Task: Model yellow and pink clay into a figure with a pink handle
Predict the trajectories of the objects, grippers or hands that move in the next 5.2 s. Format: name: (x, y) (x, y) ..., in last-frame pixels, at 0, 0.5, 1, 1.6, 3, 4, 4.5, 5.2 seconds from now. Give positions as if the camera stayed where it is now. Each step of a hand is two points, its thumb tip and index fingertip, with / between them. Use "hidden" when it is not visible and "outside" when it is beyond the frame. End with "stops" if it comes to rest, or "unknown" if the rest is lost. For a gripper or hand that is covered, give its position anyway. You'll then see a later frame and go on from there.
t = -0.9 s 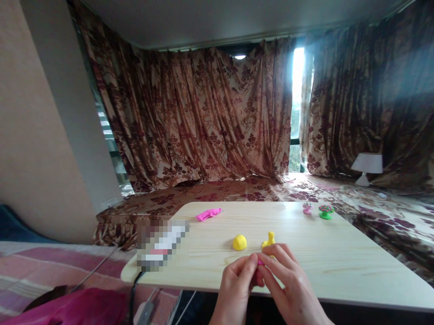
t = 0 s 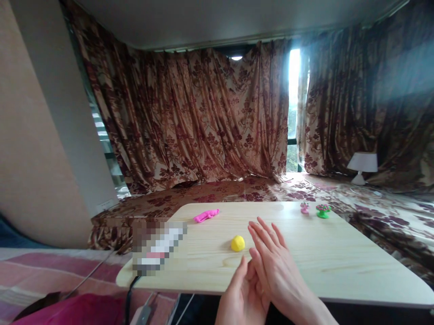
left hand: (252, 252)/(262, 251) (228, 244)/(256, 235) unknown
right hand: (254, 251)/(246, 231) (240, 272)/(233, 243) (227, 281)/(221, 246) (232, 277)/(225, 248) (264, 278)/(253, 270) (303, 266)/(297, 249) (301, 270)/(291, 253) (289, 254)/(286, 241)

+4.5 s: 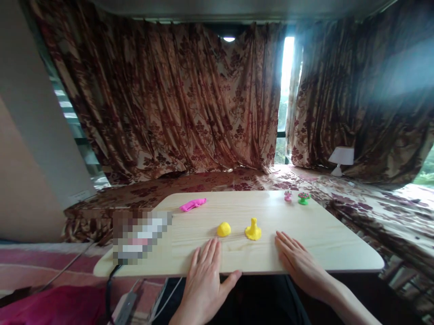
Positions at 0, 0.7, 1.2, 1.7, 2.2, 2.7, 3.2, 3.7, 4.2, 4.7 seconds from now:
small pink clay piece: hidden hidden hidden hidden hidden hidden hidden (263, 248) (249, 269) (249, 276)
left hand: (233, 275)/(221, 243) (233, 273)/(221, 242) (234, 272)/(222, 243) (232, 274)/(221, 243) (232, 274)/(221, 243) (232, 275)/(221, 244) (233, 273)/(221, 243) (235, 264)/(236, 245) (242, 273)/(249, 266) (249, 278)/(252, 277)
right hand: (279, 252)/(272, 238) (270, 239)/(269, 228) (272, 243)/(270, 231) (273, 243)/(270, 230) (271, 241)/(270, 229) (271, 240)/(268, 230) (272, 240)/(268, 228) (267, 250)/(260, 241) (256, 278)/(249, 260) (256, 283)/(245, 267)

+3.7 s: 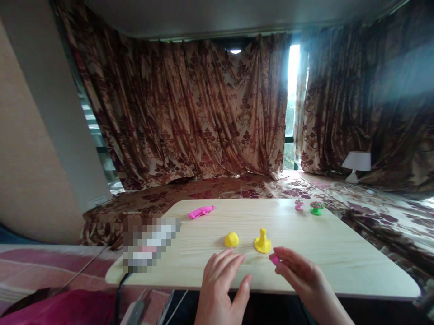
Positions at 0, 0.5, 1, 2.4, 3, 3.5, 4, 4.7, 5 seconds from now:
small pink clay piece: (275, 259) (261, 284) (262, 293) hidden hidden hidden hidden hidden (292, 256)
left hand: (246, 276)/(246, 255) (253, 289)/(261, 281) (262, 295)/(265, 294) (240, 275)/(242, 269) (241, 277)/(244, 267) (242, 279)/(245, 266) (242, 279)/(246, 264) stops
right hand: (279, 262)/(271, 251) (269, 295)/(261, 275) (270, 302)/(258, 284) (291, 251)/(286, 251) (289, 262)/(281, 246) (291, 273)/(279, 254) (292, 282)/(279, 258) (294, 272)/(282, 251) (296, 271)/(283, 251)

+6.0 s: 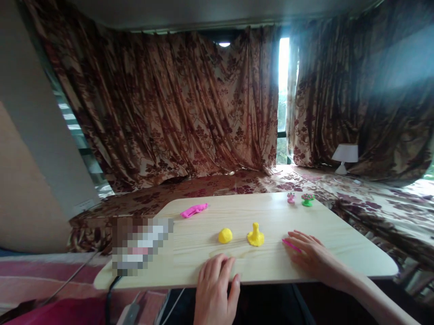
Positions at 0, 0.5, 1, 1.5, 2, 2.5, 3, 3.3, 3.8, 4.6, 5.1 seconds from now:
small pink clay piece: (290, 245) (266, 262) (255, 281) (252, 280) (249, 275) (251, 281) (251, 283) (250, 278) (260, 287) (283, 239) (281, 241)
left hand: (234, 278)/(236, 261) (251, 280)/(252, 255) (251, 285)/(253, 273) (244, 280)/(248, 277) (245, 278)/(251, 274) (241, 274)/(246, 267) (245, 271)/(248, 276) (244, 275)/(247, 282) (246, 276)/(248, 281) (230, 258)/(235, 261) (238, 264)/(240, 261)
right hand: (292, 254)/(283, 240) (274, 262)/(267, 253) (262, 286)/(248, 280) (257, 289)/(249, 282) (252, 279)/(250, 288) (251, 277)/(248, 282) (249, 279)/(248, 290) (253, 282)/(249, 282) (254, 284)/(245, 287) (281, 237)/(279, 241) (265, 265)/(258, 252)

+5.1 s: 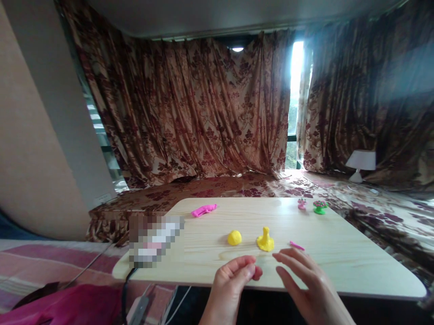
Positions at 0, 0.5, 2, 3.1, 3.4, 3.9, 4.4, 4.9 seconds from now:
left hand: (255, 264)/(256, 261) (259, 267)/(262, 259) (248, 284)/(243, 257) (249, 284)/(243, 257) (249, 284)/(244, 257) (249, 284)/(244, 257) (249, 285)/(244, 257) (242, 280)/(236, 253)
right hand: (282, 268)/(274, 254) (274, 269)/(268, 270) (299, 287)/(295, 263) (300, 297)/(293, 269) (303, 295)/(296, 267) (299, 299)/(291, 272) (321, 297)/(304, 271) (326, 296)/(297, 266)

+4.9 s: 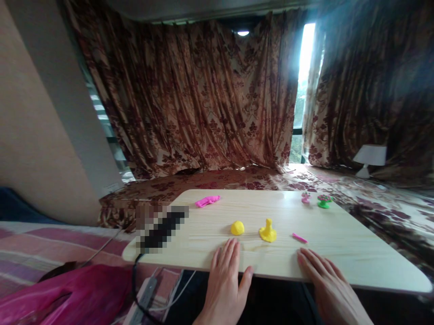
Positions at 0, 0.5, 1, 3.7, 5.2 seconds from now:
left hand: (245, 265)/(240, 241) (173, 223)/(168, 211) (254, 275)/(247, 249) (152, 211)/(163, 210) (140, 229)/(152, 212)

